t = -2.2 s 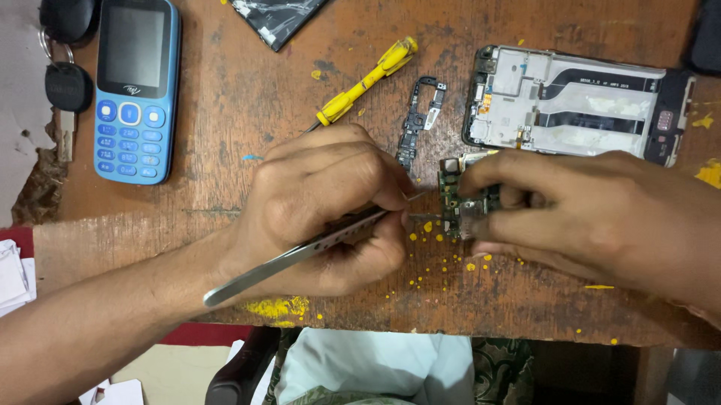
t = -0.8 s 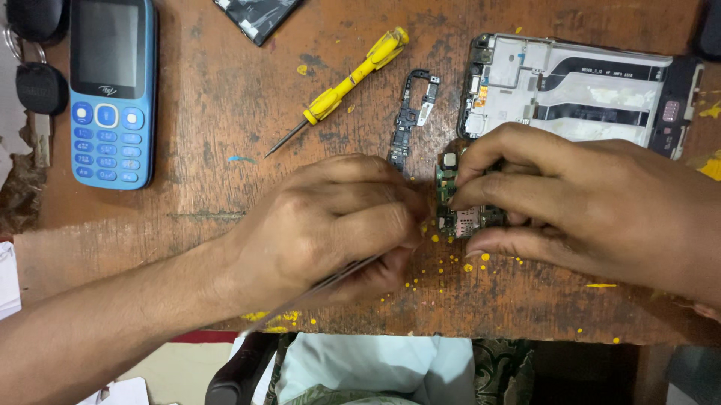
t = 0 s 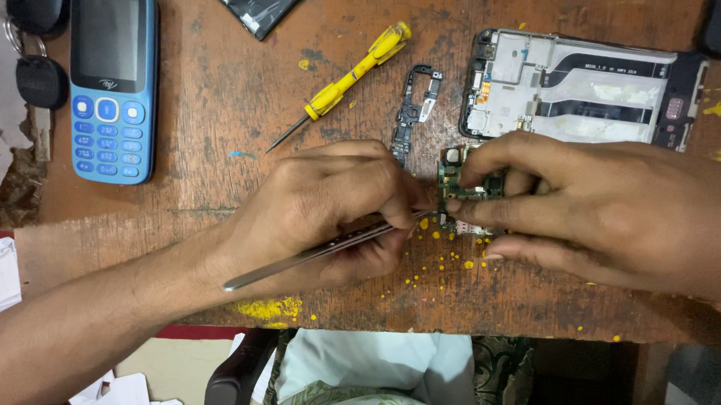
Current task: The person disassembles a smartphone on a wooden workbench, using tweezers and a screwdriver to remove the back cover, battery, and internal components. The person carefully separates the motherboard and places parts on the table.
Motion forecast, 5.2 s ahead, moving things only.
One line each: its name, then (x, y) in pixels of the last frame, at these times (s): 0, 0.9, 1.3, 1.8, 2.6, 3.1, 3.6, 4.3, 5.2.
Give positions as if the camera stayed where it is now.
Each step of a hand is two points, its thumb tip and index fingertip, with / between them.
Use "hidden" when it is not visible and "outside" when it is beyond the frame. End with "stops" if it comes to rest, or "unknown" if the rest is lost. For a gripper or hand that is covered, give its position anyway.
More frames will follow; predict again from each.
metal tweezers: (332, 246) (356, 289) (359, 323) (357, 323) (343, 272) (356, 296) (358, 279) (323, 340) (369, 300)
left hand: (407, 243)/(395, 226) (423, 256)/(403, 242) (417, 261)/(404, 236) (412, 262)/(406, 234) (423, 239)/(428, 220) (404, 265)/(443, 237) (401, 263)/(412, 239) (400, 284)/(392, 259) (394, 301)/(394, 251)
right hand: (512, 269)/(475, 224) (510, 270)/(476, 227) (511, 269)/(469, 223) (510, 266)/(469, 223) (517, 263)/(468, 230) (541, 245)/(465, 219) (524, 241)/(483, 218) (532, 240)/(472, 216) (541, 244)/(466, 216)

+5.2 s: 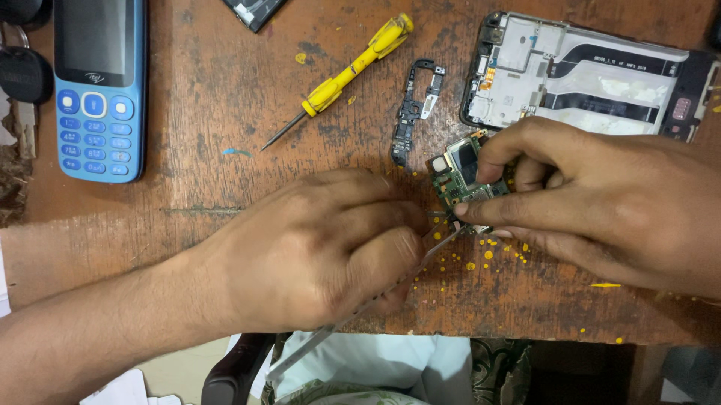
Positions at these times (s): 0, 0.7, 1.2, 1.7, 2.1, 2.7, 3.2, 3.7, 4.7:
metal tweezers: (366, 304) (342, 241) (341, 240) (338, 245) (335, 238) (350, 228) stops
green smartphone motherboard: (469, 182) (468, 183) (469, 181) (464, 183) (481, 182) (487, 189) stops
opened smartphone chassis: (587, 83) (587, 83) (587, 83) (587, 83) (593, 70) stops
left hand: (392, 304)/(392, 253) (399, 253)/(400, 230) (404, 262)/(396, 234) (414, 246)/(398, 238) (413, 249)/(392, 234) (420, 257)/(404, 219) (421, 254)/(403, 221) (418, 253)/(405, 220) (417, 259)/(408, 224)
right hand: (545, 242)/(468, 214) (539, 237)/(471, 216) (533, 246)/(481, 220) (506, 249)/(465, 203) (496, 260)/(483, 196) (502, 267)/(474, 192) (504, 268)/(467, 196) (503, 262)/(466, 196) (506, 259)/(472, 200)

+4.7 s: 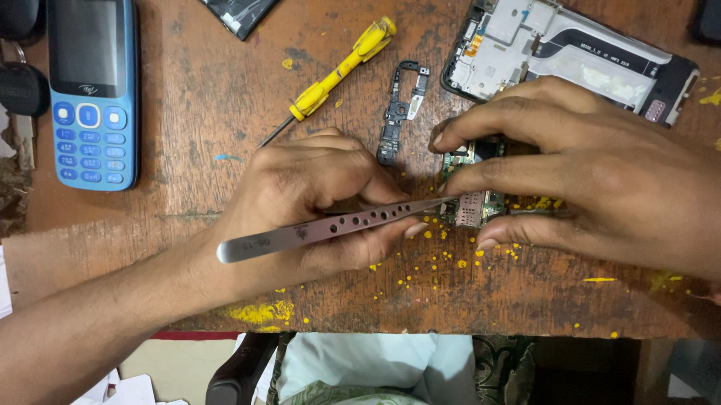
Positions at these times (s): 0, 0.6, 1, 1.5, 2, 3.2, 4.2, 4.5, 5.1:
metal tweezers: (337, 226) (337, 238) (337, 237) (334, 236) (340, 237) (349, 258) (269, 175) (241, 243) (432, 299)
green smartphone motherboard: (474, 186) (472, 186) (474, 186) (474, 186) (476, 188) (473, 188) (470, 185) (475, 187) (483, 219)
left hand: (403, 252)/(394, 219) (408, 232)/(388, 214) (404, 242)/(391, 226) (399, 242)/(387, 219) (416, 244)/(394, 220) (416, 242)/(383, 226) (358, 177)/(324, 169) (365, 195)/(330, 220) (407, 335)/(390, 317)
right hand: (493, 252)/(459, 195) (495, 252)/(461, 200) (496, 252)/(462, 201) (496, 254)/(462, 199) (497, 253)/(463, 196) (493, 246)/(464, 188) (489, 246)/(435, 153) (499, 256)/(453, 145) (508, 257)/(492, 175)

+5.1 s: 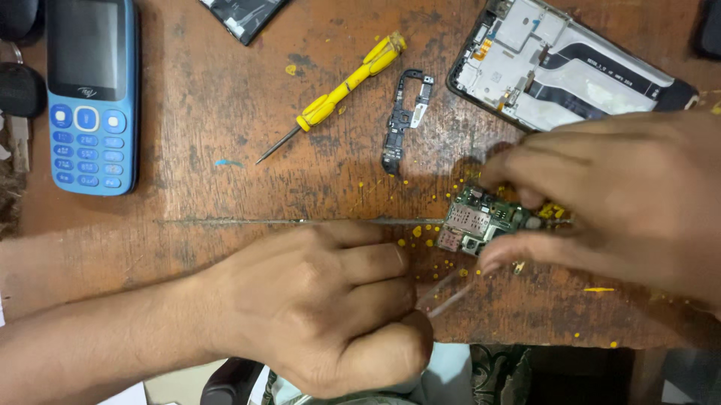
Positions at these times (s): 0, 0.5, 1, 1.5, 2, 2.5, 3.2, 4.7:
metal tweezers: (434, 306) (363, 336) (368, 280) stops
green smartphone motherboard: (482, 222) (458, 238) stops
left hand: (408, 342)/(392, 325) (421, 305)/(400, 282) (415, 266)/(401, 257) (420, 264)/(407, 255) (422, 268)/(406, 256) (414, 262)/(407, 249) (405, 265)/(404, 245) (406, 264)/(403, 243)
right hand: (507, 261)/(491, 177) (510, 236)/(487, 208) (481, 223)/(486, 203) (487, 222)/(490, 204) (482, 225)/(487, 202) (487, 225)/(490, 204) (490, 234)/(471, 188) (490, 235)/(474, 202)

